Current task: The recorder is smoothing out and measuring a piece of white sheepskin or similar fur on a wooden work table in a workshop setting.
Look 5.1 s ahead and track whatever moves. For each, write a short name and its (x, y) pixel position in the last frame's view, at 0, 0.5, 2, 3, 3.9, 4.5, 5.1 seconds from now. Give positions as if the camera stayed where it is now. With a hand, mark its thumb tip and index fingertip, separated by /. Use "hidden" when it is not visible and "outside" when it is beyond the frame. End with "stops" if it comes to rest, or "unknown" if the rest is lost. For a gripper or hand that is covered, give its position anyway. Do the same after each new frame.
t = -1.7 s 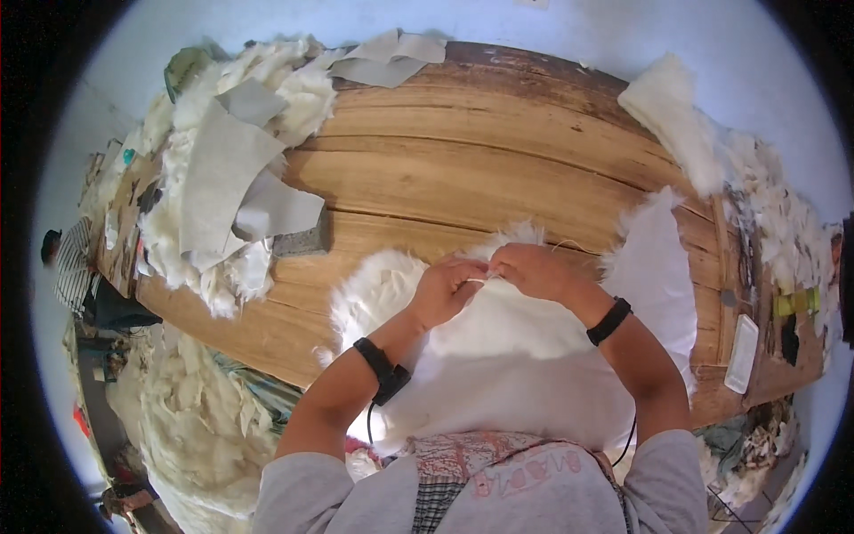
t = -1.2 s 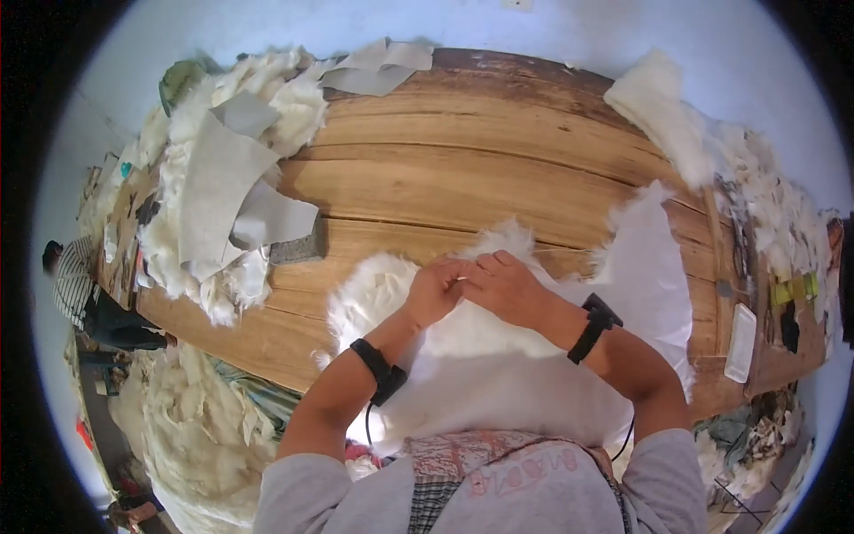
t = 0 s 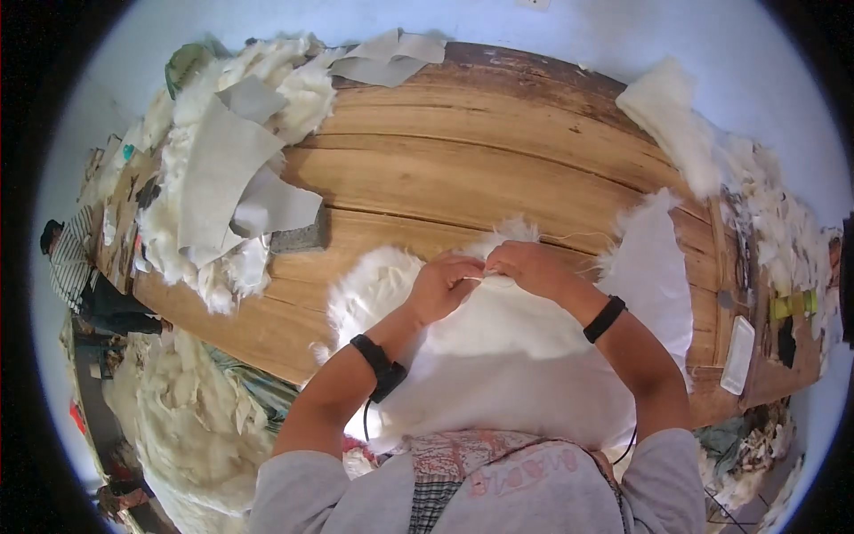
white sheepskin piece: (515, 347) (516, 349) (554, 340) (531, 363) (510, 350) (491, 350) (481, 360)
left hand: (472, 284)/(481, 275) (470, 282)/(480, 273) (474, 290)/(483, 278) (464, 361)/(449, 320) (508, 318)/(497, 275) (399, 249)/(383, 242) (429, 367)/(398, 330)
right hand: (498, 268)/(492, 268) (489, 290)/(484, 280) (732, 491)/(731, 489) (707, 293)/(714, 278) (487, 233)/(497, 215) (456, 318)/(454, 275) (455, 302)/(451, 262)

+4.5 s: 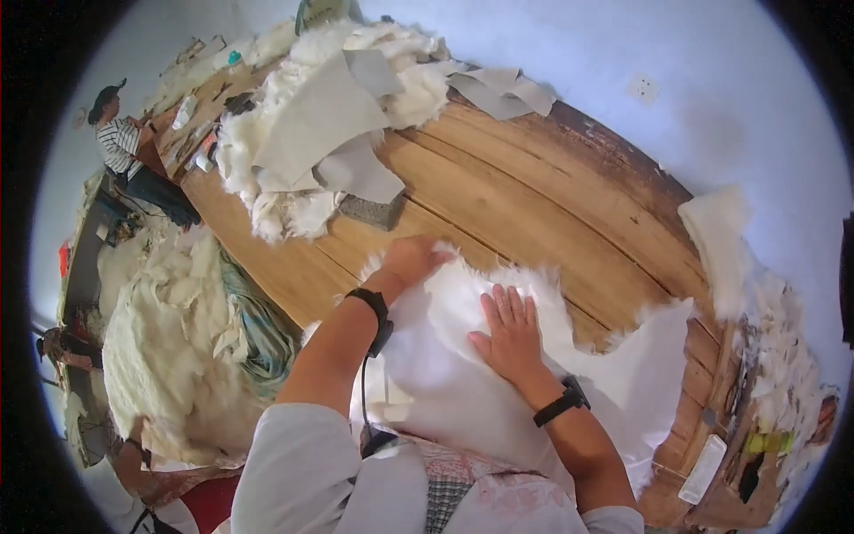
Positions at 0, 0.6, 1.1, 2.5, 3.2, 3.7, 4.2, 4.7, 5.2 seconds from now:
white sheepskin piece: (491, 376) (478, 382) (461, 364) (456, 346) (467, 344) (460, 345) (462, 340) (449, 346) (450, 347)
left hand: (449, 257)/(437, 246) (432, 368)/(420, 324) (398, 328)/(367, 297) (391, 288)/(376, 283) (459, 271)/(440, 242) (449, 252)/(440, 249) (424, 241)/(421, 236) (377, 334)/(375, 332) (381, 326)/(373, 322)
right hand: (474, 336)/(488, 299) (478, 323)/(489, 287) (489, 318)/(496, 282) (498, 315)/(503, 281) (498, 316)/(503, 282) (493, 321)/(502, 286) (490, 317)/(498, 282) (493, 314)/(500, 279) (493, 310)/(501, 278)

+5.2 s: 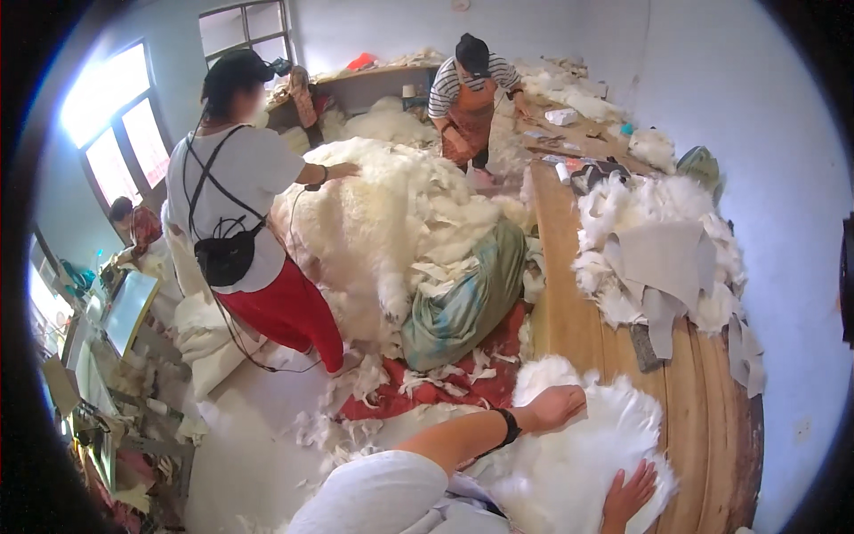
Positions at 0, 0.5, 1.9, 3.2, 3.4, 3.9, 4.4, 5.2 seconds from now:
white sheepskin piece: (584, 467) (580, 472) (585, 397) stops
left hand: (578, 412)/(577, 405) (577, 405)/(576, 400) (582, 415)/(582, 410) (587, 428)/(582, 421) stops

